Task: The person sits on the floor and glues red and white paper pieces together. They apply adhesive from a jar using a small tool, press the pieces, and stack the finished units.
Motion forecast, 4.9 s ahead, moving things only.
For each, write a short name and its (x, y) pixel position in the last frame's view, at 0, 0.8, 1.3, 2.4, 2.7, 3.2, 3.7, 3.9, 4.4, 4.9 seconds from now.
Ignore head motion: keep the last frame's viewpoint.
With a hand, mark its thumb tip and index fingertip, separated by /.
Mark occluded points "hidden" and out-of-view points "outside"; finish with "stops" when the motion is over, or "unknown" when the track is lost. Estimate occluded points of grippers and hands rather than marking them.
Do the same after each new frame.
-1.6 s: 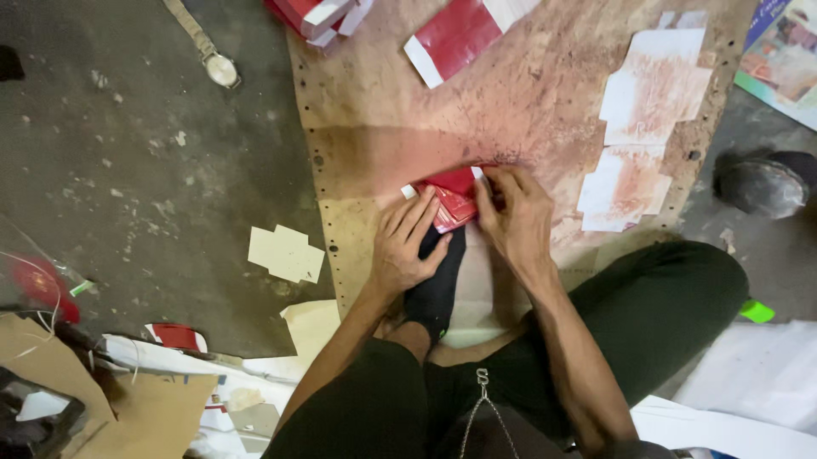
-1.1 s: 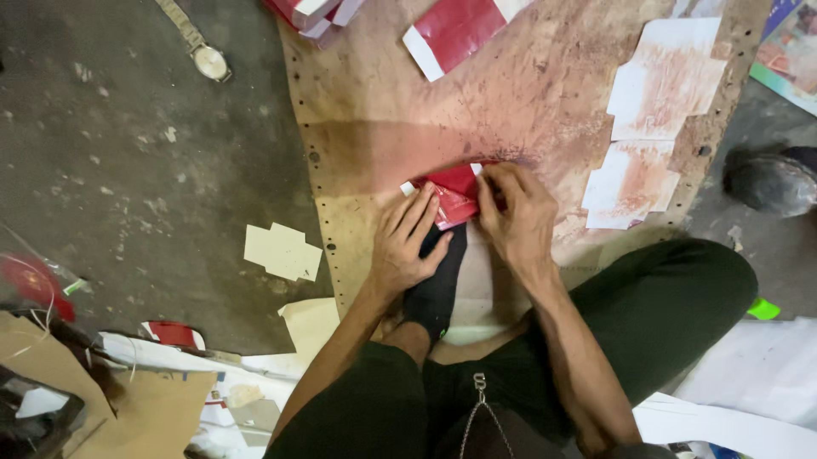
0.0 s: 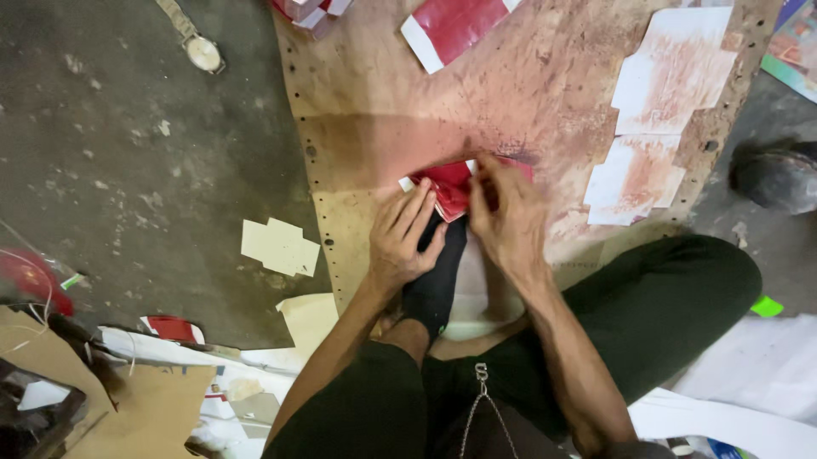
red and white paper pieces: (449, 186) (446, 165) (474, 162) (486, 158) (501, 170) stops
red and white paper pieces: (454, 23) (454, 23) (454, 23) (454, 23) (454, 23) outside (481, 213) (442, 239) (466, 235) (475, 183)
left hand: (438, 218)/(429, 187) (438, 214)/(426, 184) (441, 185)/(444, 153) (485, 241)/(502, 172) (495, 117)/(499, 49) (449, 3)/outside (472, 204)/(463, 163) (447, 215)/(444, 186) (451, 220)/(463, 191) (445, 180)/(462, 159)
right hand: (457, 180)/(475, 143) (456, 178)/(473, 146) (467, 193)/(476, 161) (509, 198)/(527, 168) (553, 187)/(583, 160) (534, 53)/outside (503, 202)/(506, 185) (475, 224)/(481, 214) (478, 211)/(492, 215) (563, 210)/(591, 193)

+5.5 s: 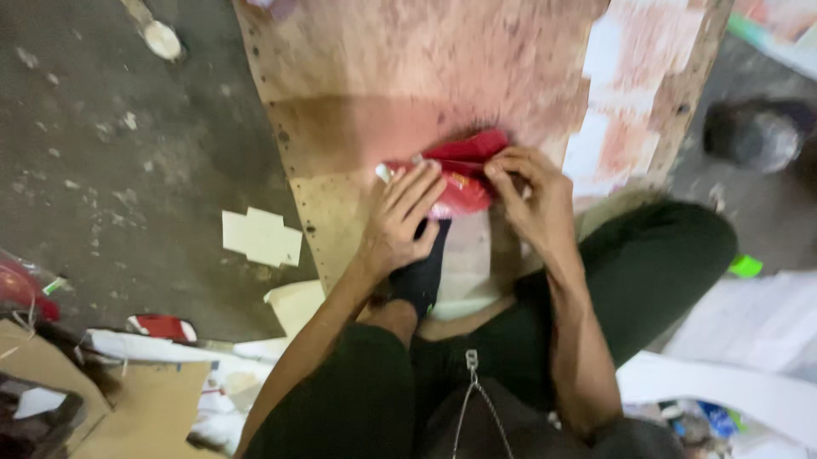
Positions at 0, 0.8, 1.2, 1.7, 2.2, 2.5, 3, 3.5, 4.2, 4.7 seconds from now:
red and white paper pieces: (454, 190) (456, 188) (456, 204) (457, 195) (454, 185) (443, 168) (443, 170) (444, 176) stops
right hand: (486, 174)/(495, 157) (483, 167)/(503, 150) (471, 184)/(488, 164) (480, 173)/(499, 154) (477, 166)/(491, 148) (464, 174)/(484, 150) (465, 171)/(483, 144) (461, 182)/(483, 163) (463, 171)/(479, 151) (462, 177)/(477, 155)

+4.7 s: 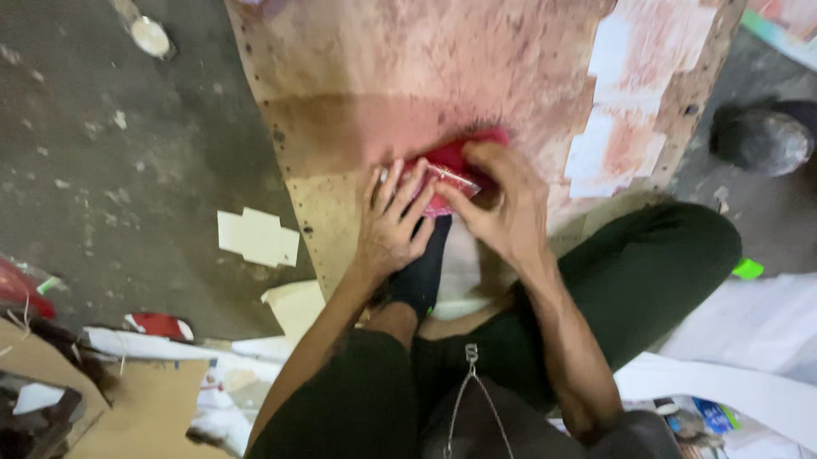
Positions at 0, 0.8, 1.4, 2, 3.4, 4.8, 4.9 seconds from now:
red and white paper pieces: (446, 181) (442, 195) (434, 185) (435, 196) (429, 196) (425, 181) (427, 196)
left hand: (431, 223)/(433, 186) (429, 221)/(431, 187) (426, 223)/(426, 189) (427, 223)/(423, 189) (423, 222)/(417, 191) (423, 225)/(412, 188) (425, 225)/(409, 188)
right hand: (465, 182)/(481, 160) (461, 180)/(474, 162) (455, 188)/(467, 164) (453, 179)/(466, 162) (440, 178)/(458, 152) (430, 192)/(443, 162) (437, 183)/(446, 161)

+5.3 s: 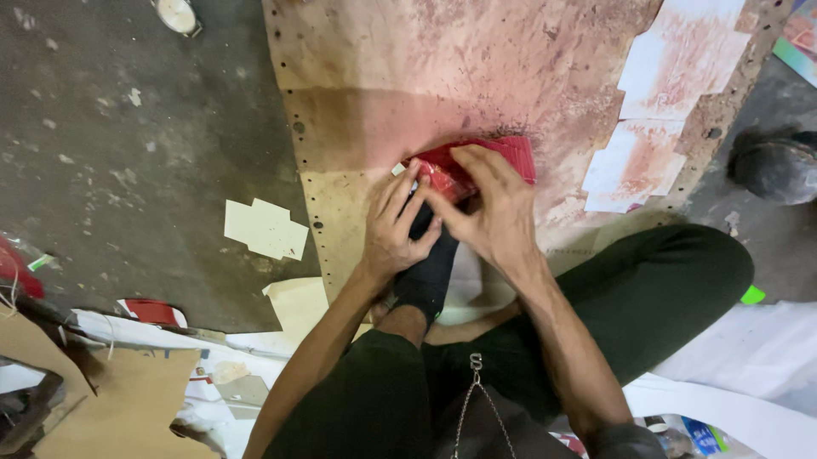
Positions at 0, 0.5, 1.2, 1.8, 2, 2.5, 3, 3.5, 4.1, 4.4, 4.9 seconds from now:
red and white paper pieces: (514, 156) (514, 156) (514, 156) (514, 156) (514, 156) (515, 161) (510, 183) (526, 165) (502, 184) (518, 199) (494, 184)
red and white paper pieces: (442, 173) (438, 171) (436, 183) (429, 176) (439, 178) (470, 153) (470, 171) (491, 156) (470, 199) (486, 195) (466, 180)
left hand: (437, 220)/(426, 180) (436, 218)/(424, 179) (431, 216)/(421, 184) (425, 212)/(407, 178) (423, 211)/(414, 183) (459, 212)/(461, 161) (472, 232)/(470, 176) (481, 176)/(485, 149) (467, 184)/(472, 166) (466, 199)/(480, 151) (453, 190)/(464, 123)
right hand: (453, 184)/(467, 160) (442, 191)/(458, 161) (447, 186)/(457, 161) (437, 191)/(451, 166) (441, 187)/(459, 159) (467, 202)/(469, 165) (513, 177)/(535, 166) (504, 175)/(543, 134) (505, 153)/(501, 133) (550, 173)/(587, 133) (477, 216)/(517, 114)

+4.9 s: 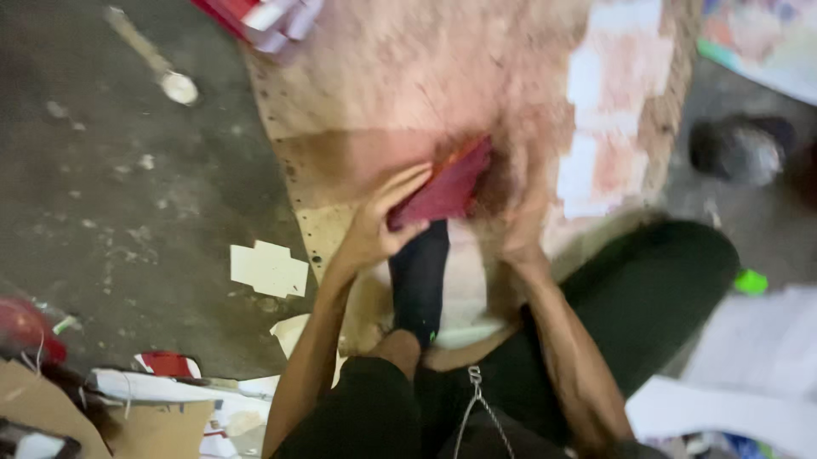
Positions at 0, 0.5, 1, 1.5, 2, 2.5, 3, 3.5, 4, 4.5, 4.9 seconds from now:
red and white paper pieces: (454, 184) (448, 199) (465, 205) (483, 212) (441, 133) (460, 166) (485, 143) outside outside outside outside
red and white paper pieces: (442, 194) (444, 204) (438, 188) (476, 218) (429, 145) (445, 189) (463, 182) (570, 14) outside outside outside
left hand: (433, 206)/(431, 144) (424, 195)/(420, 175) (424, 191)/(428, 177) (467, 225)/(454, 202) (441, 147)/(428, 130) (442, 189)/(445, 156) (463, 170)/(473, 159) (561, 26)/(565, 29) outside outside (439, 85)/(432, 43)
right hand: (450, 218)/(471, 127) (435, 227)/(448, 167) (455, 216)/(446, 171) (525, 170)/(488, 173) (415, 196)/(460, 124) (478, 175)/(491, 132) (491, 155)/(543, 109) (726, 79)/(764, 57) (561, 62)/(594, 37) (582, 72)/(600, 67) (553, 139)/(561, 137)

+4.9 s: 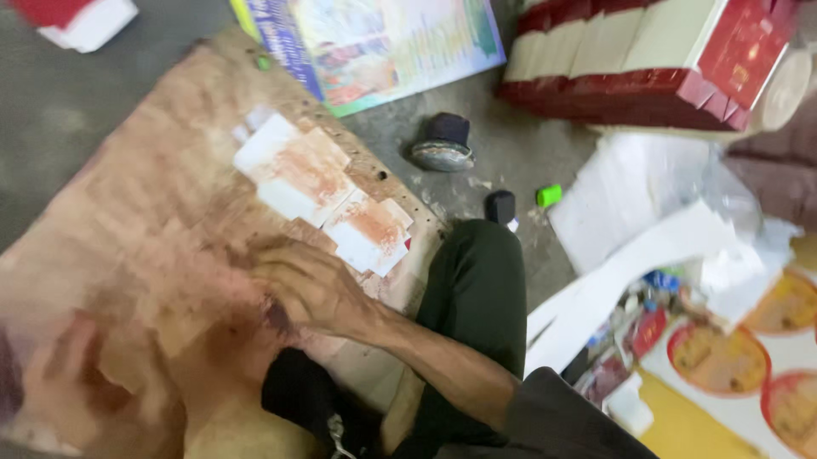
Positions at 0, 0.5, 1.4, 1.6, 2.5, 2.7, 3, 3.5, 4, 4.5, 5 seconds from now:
plastic jar of white glue: (721, 117) (721, 117) (699, 293) (652, 340) (319, 300) (346, 315) (342, 342) (340, 359) (353, 328) (330, 307) (390, 269)
round white jar lid: (784, 87) (784, 87) (697, 183) (688, 294) hidden hidden hidden (316, 346) (303, 350) (279, 357) (210, 298)
left hand: (135, 333)/(82, 328) outside outside outside (338, 348)/(312, 337) (340, 391)/(316, 380) (345, 425)/(320, 442) (341, 438)/(320, 434) (327, 438)/(314, 449) (338, 438)/(289, 439) (181, 369)/(156, 325)
right hand: (268, 278)/(272, 271) (605, 246)/(674, 235) (760, 413)/outside (573, 436)/(786, 437) (306, 363)/(334, 306) (310, 381)/(322, 311) (306, 394)/(341, 321) (316, 419)/(354, 386) (322, 402)/(375, 358) (316, 381)/(376, 307) (349, 342)/(369, 266)

